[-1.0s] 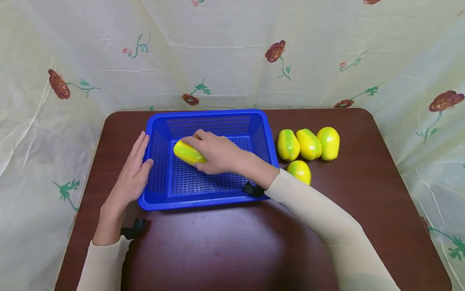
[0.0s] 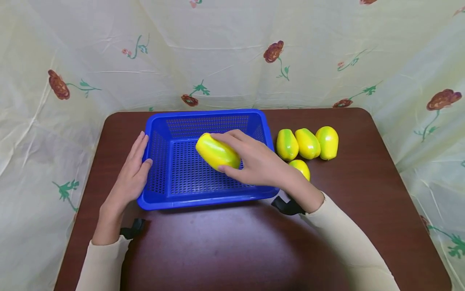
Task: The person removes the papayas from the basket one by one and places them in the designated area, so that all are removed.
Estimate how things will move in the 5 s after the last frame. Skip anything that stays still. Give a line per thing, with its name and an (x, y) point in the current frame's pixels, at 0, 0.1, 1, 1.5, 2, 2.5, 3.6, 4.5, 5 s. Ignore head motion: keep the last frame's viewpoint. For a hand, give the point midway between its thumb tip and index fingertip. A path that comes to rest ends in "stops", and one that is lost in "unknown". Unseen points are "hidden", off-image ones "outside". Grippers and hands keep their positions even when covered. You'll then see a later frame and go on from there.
yellow-green papaya: (218, 152) (222, 152) (257, 148) (271, 148) (286, 152) (300, 157) (320, 168) (324, 172) (322, 175)
right hand: (213, 153) (218, 153) (257, 148) (274, 149) (290, 153) (305, 158) (324, 168) (328, 171) (327, 174)

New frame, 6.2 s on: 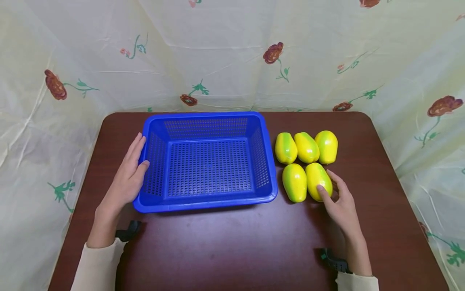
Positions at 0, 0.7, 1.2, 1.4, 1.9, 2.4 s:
right hand: (323, 179) (323, 178) (322, 178) (322, 178) (323, 177) (331, 173)

